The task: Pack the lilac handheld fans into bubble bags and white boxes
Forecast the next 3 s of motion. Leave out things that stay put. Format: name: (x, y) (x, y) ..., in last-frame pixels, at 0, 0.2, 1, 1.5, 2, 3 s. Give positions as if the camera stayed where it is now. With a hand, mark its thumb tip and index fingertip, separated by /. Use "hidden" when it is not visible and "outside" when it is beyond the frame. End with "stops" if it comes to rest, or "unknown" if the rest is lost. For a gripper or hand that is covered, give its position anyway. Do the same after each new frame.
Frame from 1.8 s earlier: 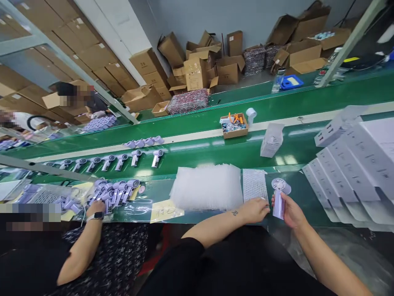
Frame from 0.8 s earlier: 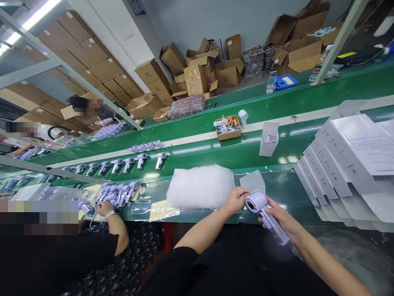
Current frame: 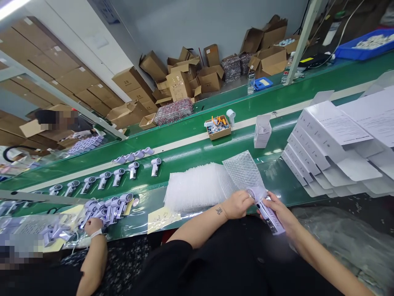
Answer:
lilac handheld fan: (266, 210) (264, 208) (267, 196) (268, 202) (263, 196) (221, 162)
clear bubble bag: (244, 173) (256, 172) (251, 173) (249, 189) (261, 190) (219, 161)
left hand: (252, 206)/(256, 206) (248, 196)/(251, 195) (260, 194)/(262, 195) (261, 194)/(260, 193) (257, 195)/(255, 194) (211, 156)/(210, 156)
right hand: (261, 200)/(262, 191) (261, 198)/(263, 197) (265, 191)/(264, 190) (266, 195)/(266, 193) (270, 190)/(271, 192) (295, 168)/(287, 161)

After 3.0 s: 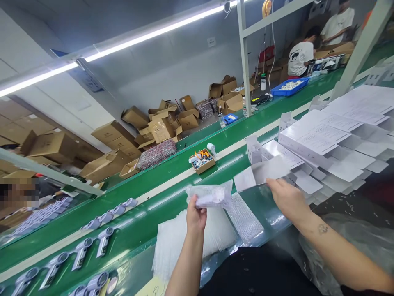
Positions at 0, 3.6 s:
left hand: (199, 194)/(199, 194) (213, 275)/(215, 265)
right hand: (273, 187)/(265, 182) (218, 215)/(221, 215)

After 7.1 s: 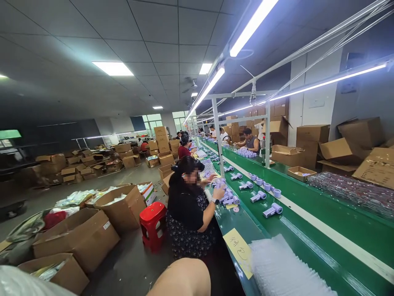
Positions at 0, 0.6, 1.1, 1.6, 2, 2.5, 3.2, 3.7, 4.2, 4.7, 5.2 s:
lilac handheld fan: hidden (258, 233) (258, 233) (255, 225) outside hidden hidden hidden hidden hidden outside

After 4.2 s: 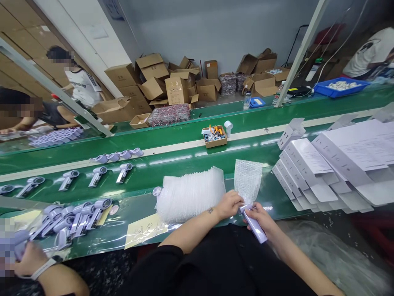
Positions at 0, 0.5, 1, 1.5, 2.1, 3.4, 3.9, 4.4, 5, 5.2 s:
lilac handheld fan: (253, 222) (253, 217) (250, 208) (255, 191) (221, 172) hidden hidden hidden hidden hidden
clear bubble bag: (247, 182) (244, 181) (250, 205) (255, 190) (217, 170) hidden hidden hidden hidden hidden
white product box: hidden hidden hidden (323, 154) (273, 170) hidden hidden (258, 143) stops
lilac handheld fan: (157, 192) (157, 192) (157, 192) (157, 192) (157, 192) (157, 192) (157, 192) (147, 184) (258, 193) (264, 201)
left hand: (240, 203)/(242, 205) (238, 202)/(241, 202) (245, 200)/(247, 200) (255, 209)/(256, 185) (212, 161)/(211, 162) (241, 186)/(236, 174) (153, 201)/(153, 202) (152, 188)/(151, 188) (225, 207)/(224, 202) (226, 199)/(225, 200)
right hand: (245, 209)/(249, 206) (249, 204)/(252, 203) (255, 203)/(257, 206) (267, 191)/(265, 197) (285, 186)/(280, 182) unknown

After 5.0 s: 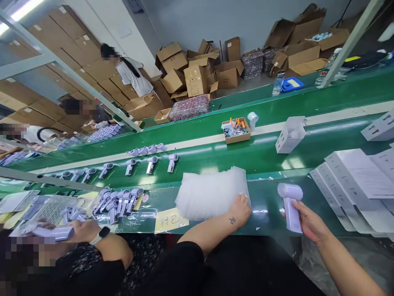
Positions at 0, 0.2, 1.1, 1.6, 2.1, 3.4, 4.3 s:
lilac handheld fan: (291, 206) (299, 216) (281, 229) (277, 231) (281, 233) (285, 202) (271, 186)
clear bubble bag: (240, 186) (241, 184) (260, 186) (269, 195) (268, 203) (284, 199) (264, 181)
white product box: (360, 173) (360, 173) (360, 173) (360, 173) (360, 173) (360, 173) (289, 196)
left hand: (247, 213)/(246, 207) (248, 205)/(247, 204) (257, 215)/(263, 214) (259, 213)/(258, 214) (268, 224)/(272, 224) (276, 188)/(273, 191) (256, 171)/(250, 170)
right hand: (287, 202)/(286, 198) (299, 212)/(296, 208) (277, 221)/(272, 208) (276, 222)/(280, 214) (279, 220)/(283, 221) (357, 200)/(374, 202) (280, 204)/(285, 193)

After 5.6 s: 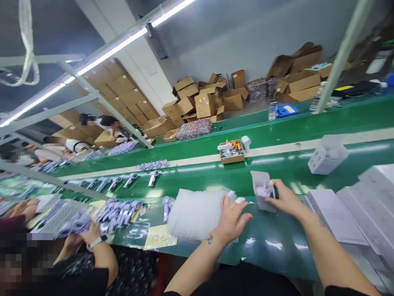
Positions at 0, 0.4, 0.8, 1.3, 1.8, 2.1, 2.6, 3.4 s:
white product box: (263, 192) (289, 160) stops
lilac handheld fan: (166, 207) (166, 207) (162, 208) (229, 213) (267, 257) (255, 260) (260, 258) hidden
clear bubble bag: hidden hidden hidden hidden (229, 207) (239, 213) (247, 206) (247, 228)

